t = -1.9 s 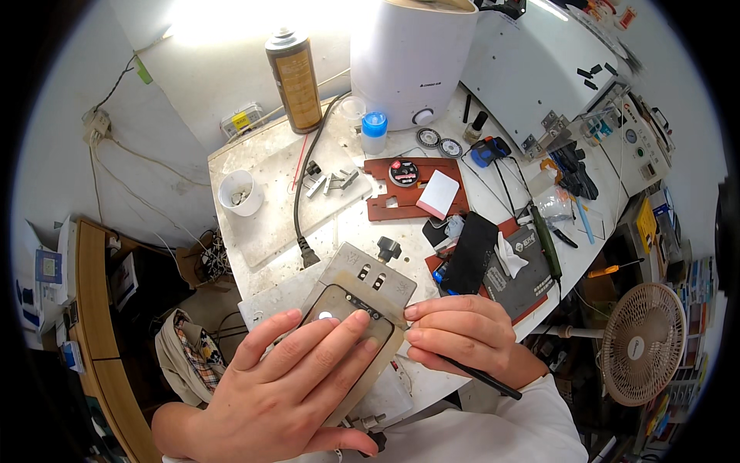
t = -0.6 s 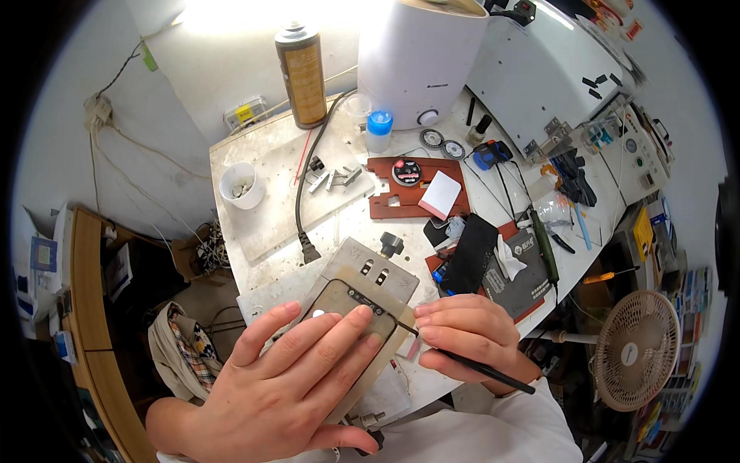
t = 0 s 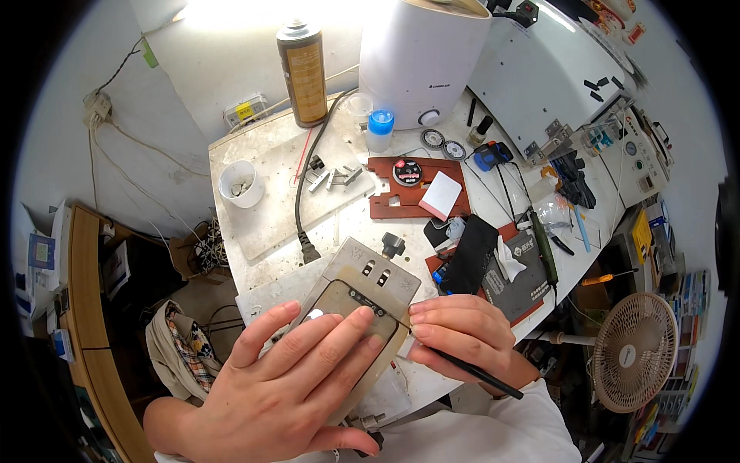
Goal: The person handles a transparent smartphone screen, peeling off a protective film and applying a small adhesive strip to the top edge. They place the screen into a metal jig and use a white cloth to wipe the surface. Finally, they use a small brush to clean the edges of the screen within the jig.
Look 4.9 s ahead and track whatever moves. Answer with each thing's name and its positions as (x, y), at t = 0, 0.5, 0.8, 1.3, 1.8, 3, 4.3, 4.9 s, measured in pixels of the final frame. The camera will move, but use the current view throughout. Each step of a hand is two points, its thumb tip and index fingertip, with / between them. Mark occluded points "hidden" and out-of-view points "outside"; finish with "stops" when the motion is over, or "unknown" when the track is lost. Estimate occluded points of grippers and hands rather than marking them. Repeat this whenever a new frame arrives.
right hand: (403, 349)/(417, 329) (403, 348)/(417, 329) (404, 347)/(415, 327) (407, 343)/(418, 325) (407, 343)/(417, 324) (409, 335)/(420, 329) stops

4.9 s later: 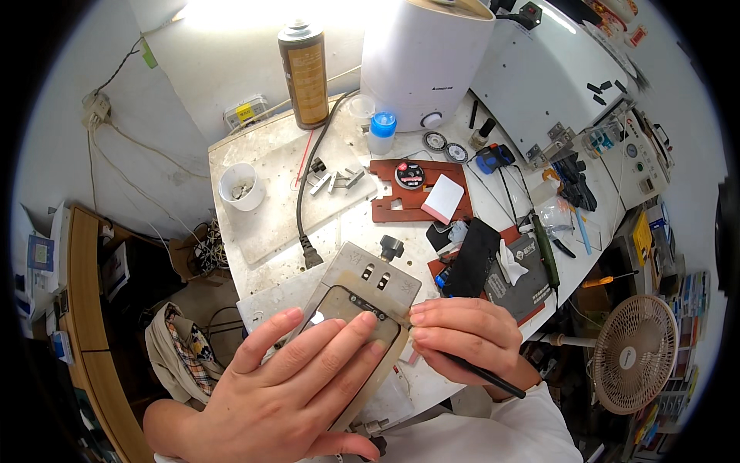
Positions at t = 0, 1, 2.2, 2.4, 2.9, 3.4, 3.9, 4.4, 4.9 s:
black-handled craft knife: (462, 363) (469, 358) (467, 358) (466, 358) (461, 360) (458, 361) (457, 361) (456, 360) (466, 344)

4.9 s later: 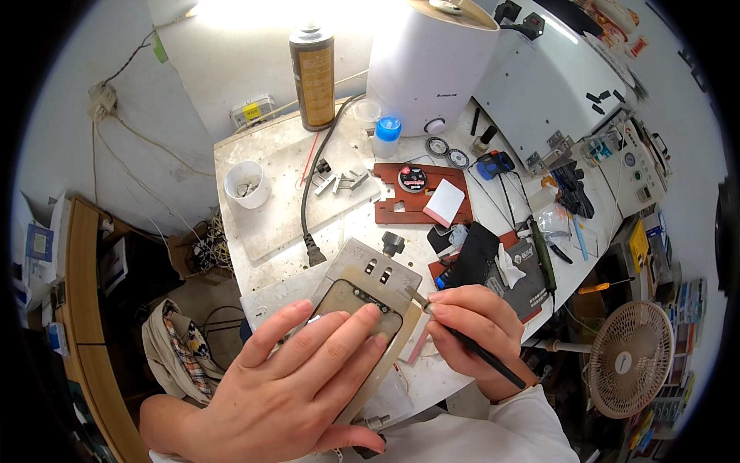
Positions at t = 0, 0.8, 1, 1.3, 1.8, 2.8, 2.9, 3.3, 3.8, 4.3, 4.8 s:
black-handled craft knife: (466, 340) (517, 355) (486, 324) (459, 331) (443, 335) (449, 335) (449, 334) (447, 335) (445, 334) stops
left hand: (388, 446)/(367, 347) (391, 462)/(387, 445) outside/(380, 449) (372, 431)/(340, 336) (380, 436)/(344, 338) stops
right hand: (419, 324)/(432, 310) (470, 370)/(477, 360) (447, 321)/(460, 301) (422, 327)/(426, 305) (408, 323)/(414, 310) (413, 326)/(416, 311) (414, 326)/(416, 311) (411, 326)/(413, 311) stops

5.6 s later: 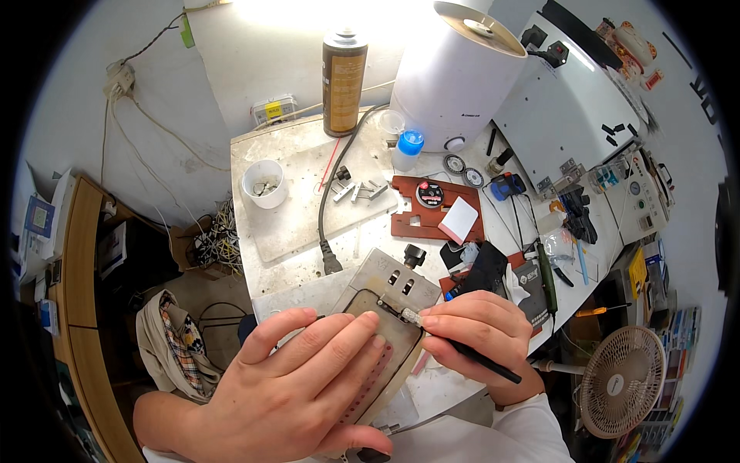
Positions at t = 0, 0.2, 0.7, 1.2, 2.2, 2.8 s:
black-handled craft knife: (454, 344) (454, 344) (451, 343) (449, 341) (447, 340) (478, 321)
right hand: (418, 337)/(427, 319) (418, 336)/(426, 320) (420, 335)/(427, 319) (414, 336)/(422, 318) (414, 336)/(423, 315) (433, 343)/(445, 309)

